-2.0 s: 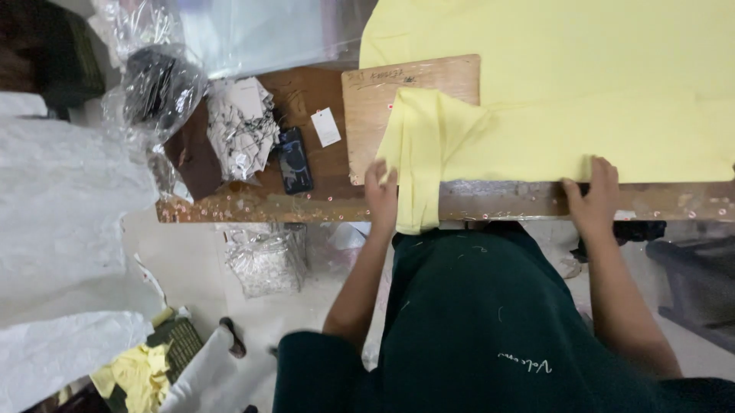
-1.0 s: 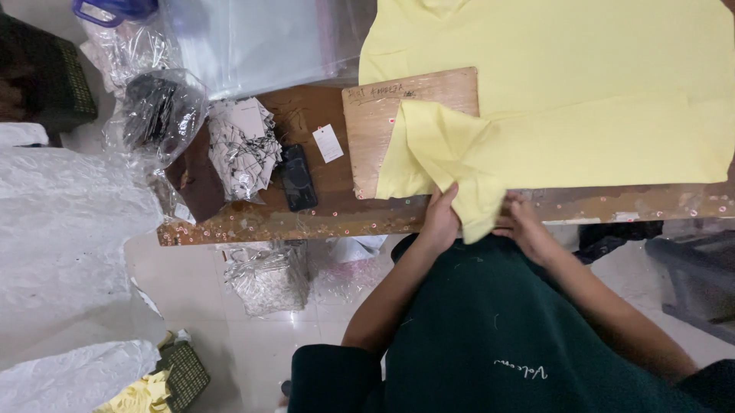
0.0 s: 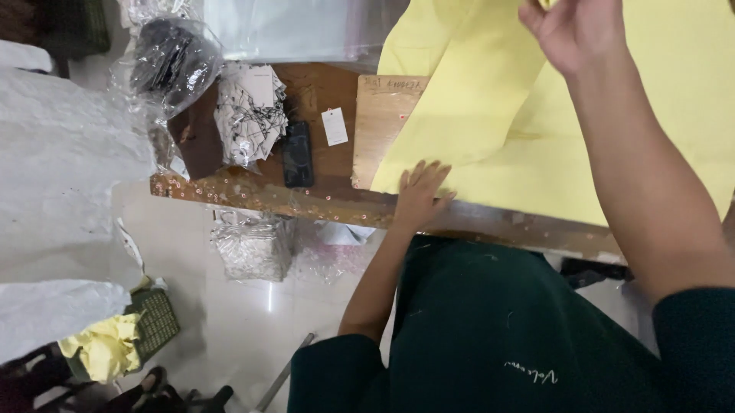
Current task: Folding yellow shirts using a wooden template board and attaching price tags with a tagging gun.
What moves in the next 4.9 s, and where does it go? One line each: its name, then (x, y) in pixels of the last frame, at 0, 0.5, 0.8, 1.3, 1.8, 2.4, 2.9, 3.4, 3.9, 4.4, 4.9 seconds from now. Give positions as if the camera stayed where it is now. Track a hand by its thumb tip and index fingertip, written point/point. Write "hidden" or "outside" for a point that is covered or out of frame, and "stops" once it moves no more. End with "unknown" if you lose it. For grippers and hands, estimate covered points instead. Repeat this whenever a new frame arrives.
yellow long-sleeved shirt: (540, 115) (586, 104) (585, 84) (577, 67) (567, 108) (552, 150) (549, 153) (550, 153) (552, 147) (548, 146) (549, 153)
left hand: (454, 190)/(450, 165) (423, 159)/(418, 139) (424, 103)/(421, 89) outside (414, 66)/(405, 77) (405, 134)/(398, 138) (420, 110)/(411, 113) (410, 114)/(410, 121) (411, 110)/(412, 117) (406, 150)/(405, 153) (398, 158)/(399, 165)

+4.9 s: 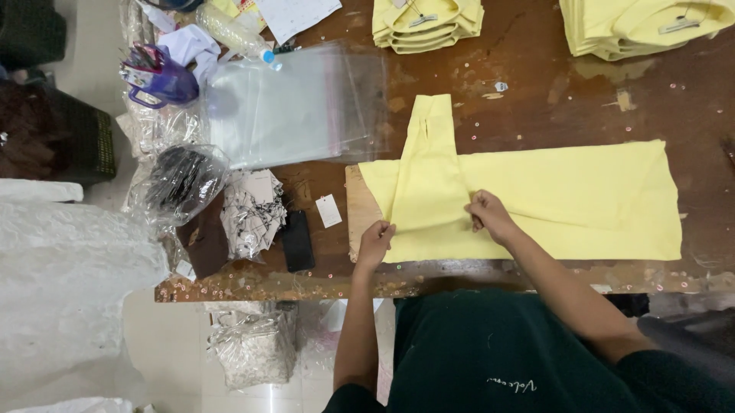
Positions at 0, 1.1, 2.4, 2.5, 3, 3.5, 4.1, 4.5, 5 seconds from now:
yellow long-sleeved shirt: (517, 201) (508, 199) (517, 196) (520, 199) (542, 203) (536, 205) (498, 203) (500, 199) (491, 200)
left hand: (392, 226)/(394, 232) (397, 240)/(397, 242) (579, 221)/(574, 193) (622, 236)/(617, 205) (704, 263)/(700, 224) (695, 256)/(698, 225) (582, 255)/(562, 254) (657, 250)/(625, 218) (560, 243)/(551, 226)
right hand: (467, 207)/(470, 204) (465, 227)/(463, 228) (561, 178)/(560, 157) (607, 173)/(605, 152) (665, 167)/(666, 145) (653, 157)/(653, 147) (583, 165)/(577, 162) (641, 197)/(628, 183) (620, 209)/(596, 193)

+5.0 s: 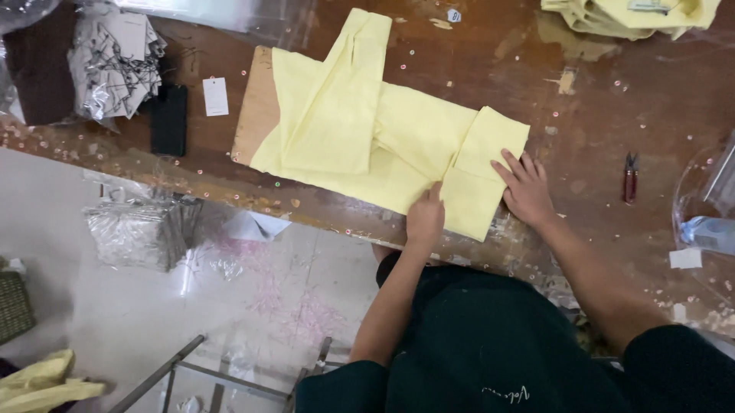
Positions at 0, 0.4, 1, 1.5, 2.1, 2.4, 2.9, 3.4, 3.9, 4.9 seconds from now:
yellow long-sleeved shirt: (390, 140) (391, 138) (393, 138) (383, 133) (309, 116) (294, 112) (263, 92) (325, 131) (326, 129) (329, 113)
wooden template board: (257, 106) (257, 106) (257, 106) (257, 106) (257, 106) (257, 106) (250, 74) (339, 215) (339, 215) (480, 218)
left hand: (438, 206)/(437, 186) (457, 205)/(446, 188) (339, 255)/(340, 251) (479, 240)/(465, 198) (253, 170)/(267, 171) (241, 160)/(243, 170) (220, 155)/(207, 155) (320, 230)/(314, 215) (299, 184)/(280, 166) (294, 89)/(286, 64)
right hand: (506, 189)/(491, 166) (503, 189)/(486, 164) (503, 189)/(487, 165) (485, 176)/(478, 167) (236, 101)/(243, 99) (250, 72)/(253, 58) (295, 54)/(303, 40) (370, 132)/(367, 122) (404, 180)/(406, 179) (479, 271)/(479, 264)

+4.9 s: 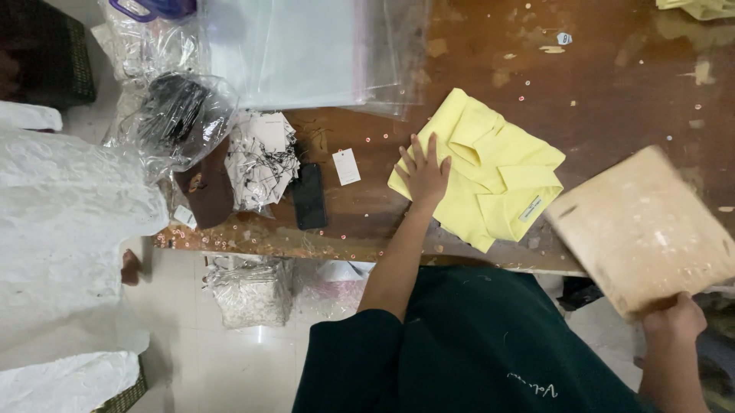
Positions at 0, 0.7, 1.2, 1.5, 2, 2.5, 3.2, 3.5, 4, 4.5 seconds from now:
yellow long-sleeved shirt: (482, 170) (448, 169) stops
wooden template board: (643, 233) (650, 186) stops
white price tag with black string: hidden hidden hidden (255, 125) (387, 129) (540, 188) (548, 194) (545, 195) (538, 194) (539, 193)
white price tag: hidden hidden (271, 123) (278, 128) (318, 135) stops
left hand: (447, 156)/(432, 135) (423, 176)/(423, 166) (280, 140)/(260, 131) (275, 144)/(263, 134) (382, 144)/(380, 135) (527, 205)/(526, 184) (538, 211)/(534, 187) (533, 209)/(530, 185) (522, 208)/(520, 185) (521, 209)/(518, 187)
right hand: (682, 293)/(674, 284) (473, 192)/(475, 178) (474, 188)/(475, 175) (478, 189)/(476, 175) (495, 203)/(494, 181) (522, 223)/(520, 207) (525, 229)/(523, 212) (522, 231)/(519, 217) (518, 230)/(515, 216) (514, 229)/(513, 220)

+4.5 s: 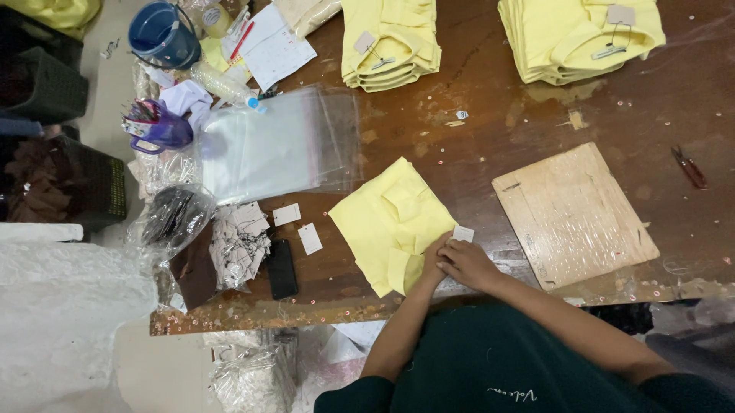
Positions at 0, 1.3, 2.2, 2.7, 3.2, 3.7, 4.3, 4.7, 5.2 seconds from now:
white price tag with black string: (463, 234) (469, 244) (441, 255) (456, 265) (476, 272) (486, 288) (483, 295) (477, 300) hidden
left hand: (460, 251)/(454, 233) (464, 249)/(456, 236) (434, 264)/(433, 246) (446, 273)/(443, 255) (428, 285)/(428, 275) (424, 280)/(423, 282) (427, 279)/(430, 277) (427, 278)/(428, 273) (413, 264)/(413, 264)
right hand: (438, 266)/(439, 259) (486, 278)/(481, 239) (472, 293)/(474, 281) (450, 294)/(454, 285) (507, 250)/(511, 266) (431, 289)/(432, 283) (434, 280)/(432, 281) (428, 286)/(426, 283) (434, 310)/(431, 305)

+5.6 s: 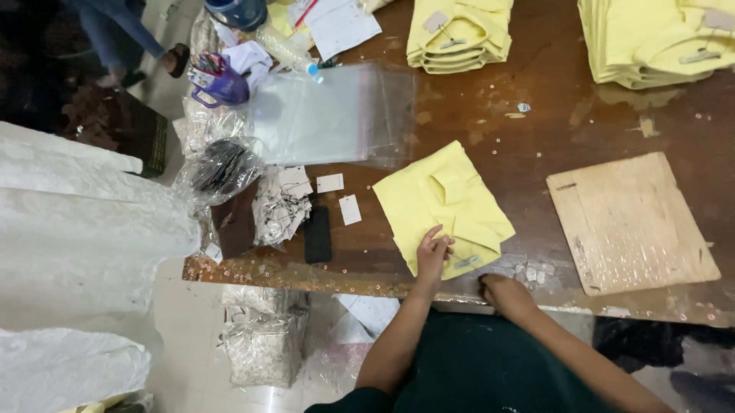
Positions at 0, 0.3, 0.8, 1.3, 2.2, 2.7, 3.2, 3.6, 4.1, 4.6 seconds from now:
white price tag with black string: hidden hidden (491, 284) (484, 289) (480, 288) (479, 284) (509, 278) (480, 256) (443, 228) (444, 235)
left hand: (446, 237)/(440, 227) (446, 240)/(442, 226) (473, 260)/(478, 242) (472, 262)/(479, 240) (483, 254)/(487, 247) (459, 249)/(452, 235) (446, 257)/(444, 233) (440, 249)/(439, 239) (426, 250)/(428, 248) (431, 244)/(413, 244)
right hand: (486, 290)/(482, 284) (483, 284)/(483, 283) (481, 262)/(482, 264) (478, 258)/(478, 257) (486, 259)/(484, 258) (483, 283)/(487, 283) (510, 282)/(509, 275) (469, 237)/(455, 225) (481, 206)/(494, 188) (479, 211)/(485, 211)

